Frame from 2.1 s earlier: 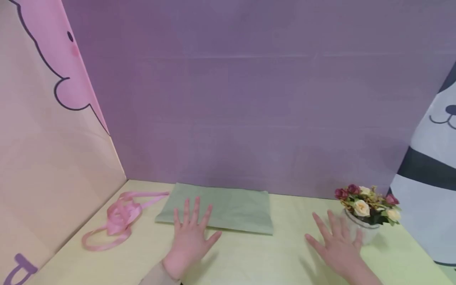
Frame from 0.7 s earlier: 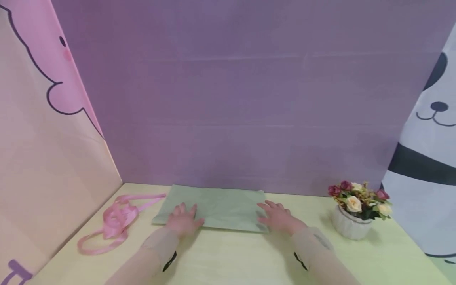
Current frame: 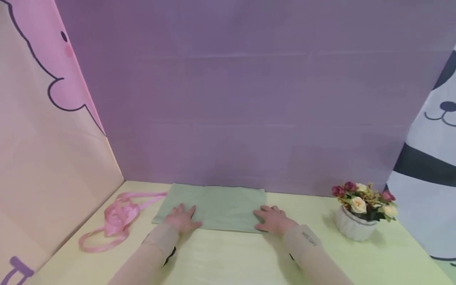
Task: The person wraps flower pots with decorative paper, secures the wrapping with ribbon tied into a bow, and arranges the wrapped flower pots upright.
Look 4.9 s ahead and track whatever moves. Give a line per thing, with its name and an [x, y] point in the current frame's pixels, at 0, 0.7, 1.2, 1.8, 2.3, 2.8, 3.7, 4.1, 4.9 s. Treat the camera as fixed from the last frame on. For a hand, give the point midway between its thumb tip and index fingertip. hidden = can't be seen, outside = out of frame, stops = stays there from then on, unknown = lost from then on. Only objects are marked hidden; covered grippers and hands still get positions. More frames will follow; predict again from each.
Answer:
green and peach wrapping paper: [215, 207] [219, 213] [226, 217] [229, 218] [233, 222] [248, 236] [262, 236] [270, 239] [275, 240]
left hand: [198, 215] [202, 215] [203, 216] [213, 225] [215, 224] [228, 228] [241, 239] unknown
right hand: [256, 219] [259, 230] [262, 240] [273, 221] [271, 233] [267, 226] [283, 234] [290, 235] [296, 224]

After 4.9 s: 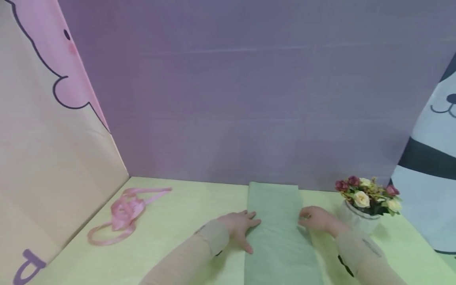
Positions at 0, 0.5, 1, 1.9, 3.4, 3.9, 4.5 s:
green and peach wrapping paper: [278, 234] [278, 236] [278, 236] [278, 235] [252, 234] stops
right hand: [299, 219] [304, 216] [299, 213] [281, 190] [284, 230] stops

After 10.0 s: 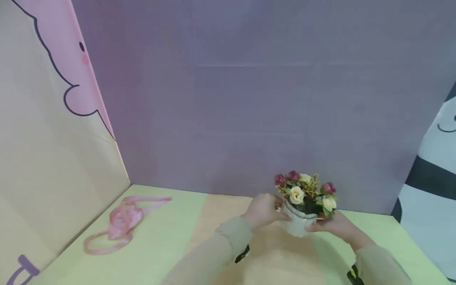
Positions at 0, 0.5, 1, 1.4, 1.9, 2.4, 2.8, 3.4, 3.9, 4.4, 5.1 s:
white pot of flowers: [303, 207] [276, 212] [261, 216] [255, 214] [253, 215] [253, 216] [254, 216] [253, 216] [253, 216] [254, 213] [253, 202]
left hand: [290, 214] [265, 220] [249, 224] [243, 223] [243, 224] [243, 224] [243, 223] [244, 223] [246, 225] [248, 219] [249, 206]
right hand: [307, 213] [282, 220] [269, 223] [262, 221] [260, 221] [260, 225] [273, 227] [269, 225] [265, 227] [263, 226] [260, 211]

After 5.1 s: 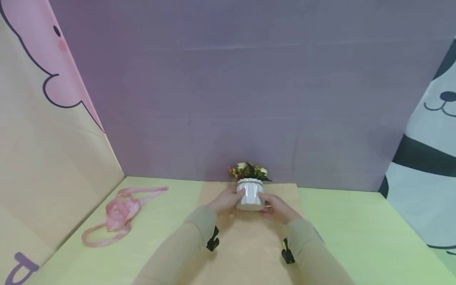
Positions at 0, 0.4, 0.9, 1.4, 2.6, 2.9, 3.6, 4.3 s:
right hand: [257, 196] [256, 194] [256, 192] [255, 193] [258, 197] [258, 198] [268, 188] unknown

